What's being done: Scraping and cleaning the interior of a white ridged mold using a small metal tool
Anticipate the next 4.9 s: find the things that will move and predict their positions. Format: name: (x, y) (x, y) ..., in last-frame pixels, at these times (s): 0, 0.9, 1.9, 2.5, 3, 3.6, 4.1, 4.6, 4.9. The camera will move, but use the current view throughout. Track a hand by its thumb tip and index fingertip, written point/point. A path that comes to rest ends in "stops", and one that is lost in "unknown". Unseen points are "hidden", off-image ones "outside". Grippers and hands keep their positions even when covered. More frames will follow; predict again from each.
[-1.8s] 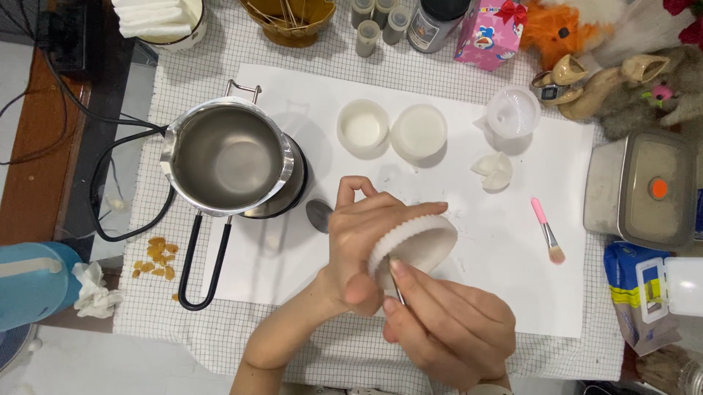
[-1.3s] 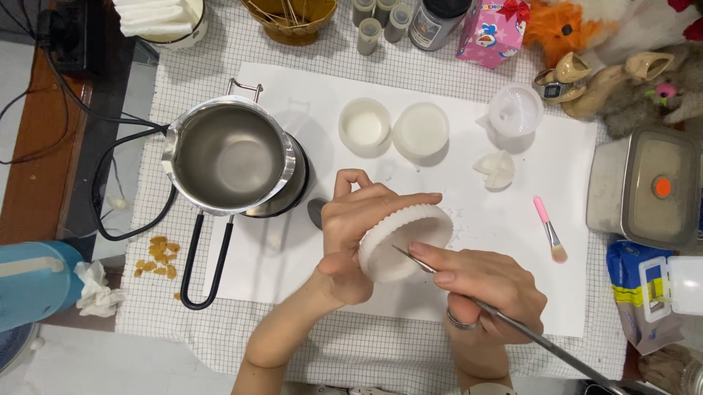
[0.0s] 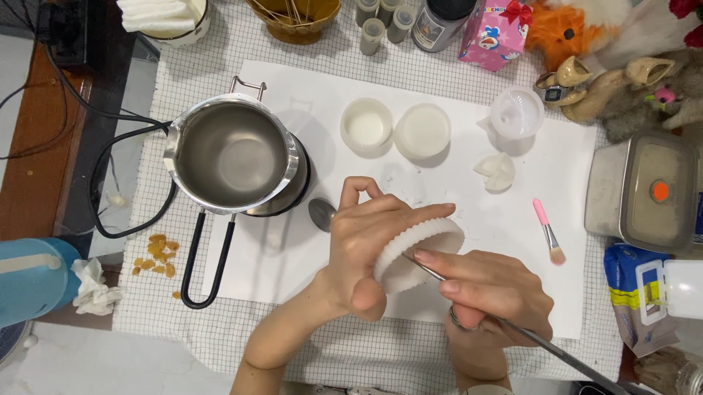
white ridged mold: (418, 251) (424, 263) (411, 245) (421, 249) (428, 249) (399, 230) (415, 247) (418, 247) (425, 253)
long metal scraping tool: (516, 328) (506, 344) (510, 324) (539, 322) (562, 313) (440, 326) (517, 324) (523, 327) (541, 330)
left hand: (355, 307)/(446, 213) (384, 314)/(460, 233) (331, 280)/(441, 208) (370, 323)/(444, 210) (400, 335)/(444, 215) (319, 256)/(418, 192) (336, 279)/(442, 210) (352, 296)/(442, 206) (367, 320)/(451, 215)
right hand: (467, 316)/(448, 287) (455, 332)/(431, 303) (456, 297)/(454, 282) (462, 290)/(458, 281) (500, 296)/(462, 277) (405, 312)/(401, 278) (456, 299)/(448, 276) (457, 294)/(450, 278) (457, 300)/(458, 283)

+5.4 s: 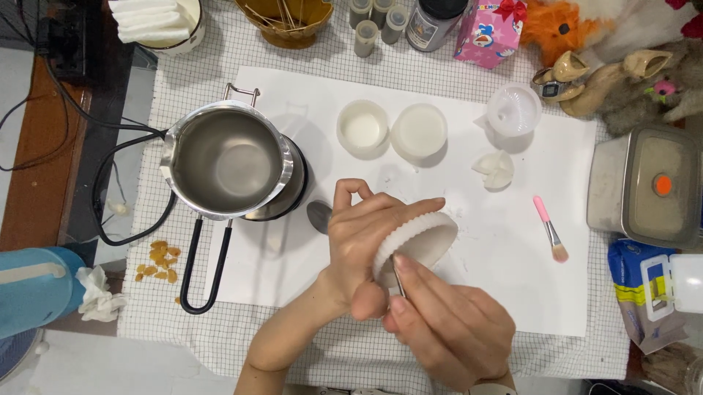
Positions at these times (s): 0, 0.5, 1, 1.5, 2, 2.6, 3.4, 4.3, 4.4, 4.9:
white ridged mold: (416, 247) (396, 241) (401, 243) (407, 244) (415, 239) (400, 241) (403, 248) (419, 254) (418, 252) (406, 250)
long metal scraping tool: (403, 295) (483, 320) (486, 323) (489, 326) (438, 344) (475, 326) (472, 328) (467, 342) (410, 295) (482, 330)
left hand: (354, 321)/(438, 207) (312, 277)/(425, 203) (318, 276)/(431, 206) (329, 300)/(430, 202) (366, 327)/(433, 201) (315, 266)/(428, 203) (318, 277)/(433, 210) (356, 324)/(447, 219) (343, 300)/(446, 216) (323, 290)/(435, 211)
right hand: (389, 314)/(399, 304) (439, 306)/(435, 281) (438, 304)/(435, 282) (439, 304)/(435, 283) (404, 302)/(413, 287) (430, 305)/(426, 283) (432, 305)/(429, 287) (425, 313)/(429, 299) (397, 319)/(404, 302) (439, 310)/(435, 287)

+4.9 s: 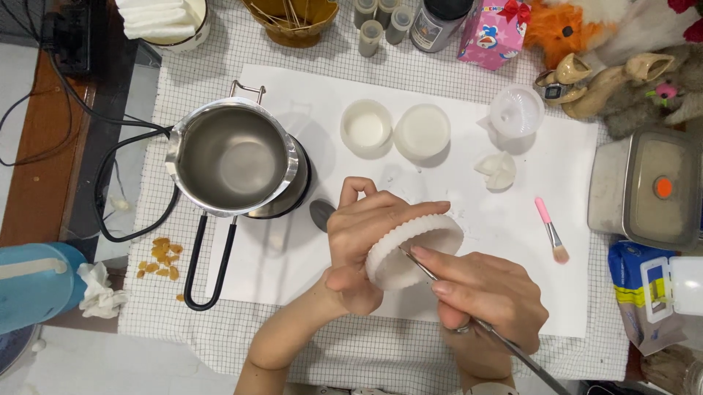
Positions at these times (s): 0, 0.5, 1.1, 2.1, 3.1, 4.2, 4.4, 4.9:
white ridged mold: (414, 250) (417, 253) (424, 266) (405, 245) (420, 250) (407, 245) stops
long metal scraping tool: (489, 330) (501, 332) (508, 339) (459, 355) (497, 336) (492, 346) (490, 338) (479, 340)
left hand: (334, 290)/(442, 212) (346, 303)/(446, 215) (362, 312)/(457, 232) (324, 255)/(432, 210) (359, 308)/(439, 212) (315, 269)/(428, 212) (312, 278)/(423, 211) (320, 294)/(430, 211)
right hand: (446, 311)/(441, 288) (453, 313)/(446, 288) (462, 324)/(448, 301) (416, 332)/(417, 305) (447, 308)/(436, 292) (435, 331)/(418, 298) (419, 305)/(416, 286) (415, 311)/(413, 293)

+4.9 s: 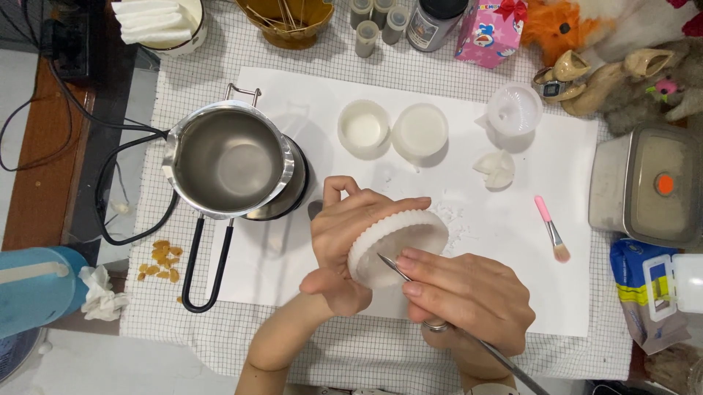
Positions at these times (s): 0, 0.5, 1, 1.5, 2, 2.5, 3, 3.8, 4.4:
white ridged mold: (398, 247) (408, 247) (424, 243) (441, 241) (419, 221) (417, 225) (419, 232) (423, 237) (415, 229)
long metal scraping tool: (472, 336) (476, 335) (495, 332) (572, 268) (554, 314) (504, 320) (496, 324) (490, 325) (559, 303)
left hand: (311, 291)/(423, 208) (338, 317)/(427, 207) (377, 308)/(445, 213) (450, 311)/(468, 199) (416, 235)/(431, 169) (450, 254)/(448, 195) (453, 275)/(450, 197) (454, 267)/(446, 205) (432, 226)/(446, 202)
right hand: (408, 308)/(407, 290) (417, 300)/(413, 289) (434, 282)/(428, 275) (493, 228)/(492, 224) (498, 291)/(513, 262) (447, 288)/(472, 274) (443, 301)/(470, 284) (443, 296)/(462, 285) (489, 282)/(481, 249)

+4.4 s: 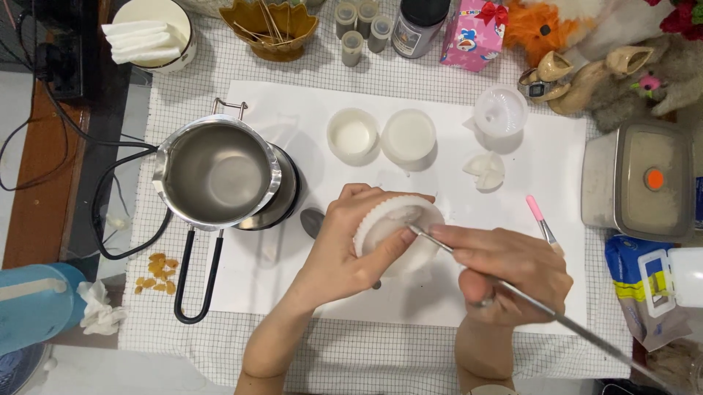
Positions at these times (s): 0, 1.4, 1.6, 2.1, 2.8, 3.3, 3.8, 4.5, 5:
white ridged mold: (399, 235) (392, 229) (395, 228) (395, 240) (383, 233) (385, 238) (386, 239) (395, 241) (381, 237)
long metal scraping tool: (538, 305) (445, 324) (452, 325) (532, 278) (490, 324) (479, 322) (458, 323) (532, 294) (479, 326)
left hand: (414, 232)/(428, 208) (397, 225)/(413, 202) (397, 227)/(416, 196) (408, 239)/(425, 226) (390, 228)/(410, 204) (392, 235)/(412, 209) (391, 236)/(410, 216) (403, 237)/(427, 219) (391, 235)/(408, 211)
right hand: (469, 286)/(463, 253) (408, 301)/(416, 280) (413, 297)/(419, 275) (485, 256)/(448, 244) (448, 310)/(443, 273) (433, 314)/(436, 275) (415, 307)/(423, 280) (480, 271)/(448, 254) (430, 312)/(436, 279)

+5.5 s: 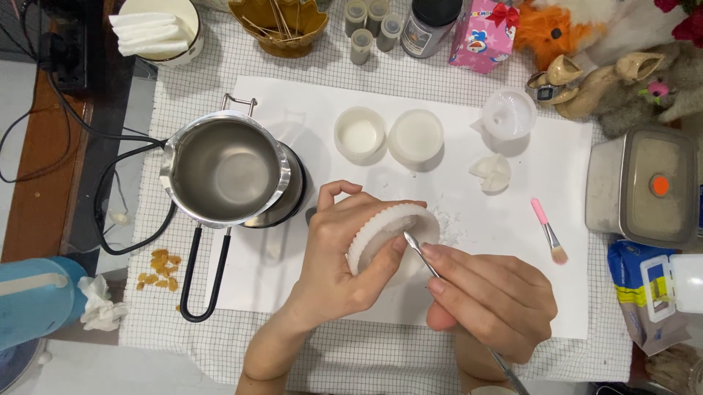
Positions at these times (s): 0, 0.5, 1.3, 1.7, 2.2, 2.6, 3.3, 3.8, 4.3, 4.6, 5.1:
long metal scraping tool: (475, 330) (482, 328) (546, 317) (503, 331) (467, 333) (509, 333) (495, 329) (469, 330) (530, 289) (535, 314) (486, 335)
left hand: (403, 238)/(420, 216) (409, 241)/(420, 228) (413, 232)/(426, 212) (409, 240)/(426, 216) (403, 245)/(424, 222) (408, 254)/(429, 233) (405, 235)/(424, 213) (400, 244)/(424, 219) (414, 252)/(434, 229) (417, 251)/(436, 227) (403, 244)/(424, 217)
right hand: (433, 314)/(438, 284) (432, 302)/(437, 273) (475, 306)/(456, 269) (454, 319)/(450, 279) (426, 325)/(434, 294) (448, 315)/(445, 278) (446, 310)/(451, 278) (424, 311)/(427, 283) (468, 278)/(460, 260) (479, 305)/(462, 272) (448, 332)/(449, 298)

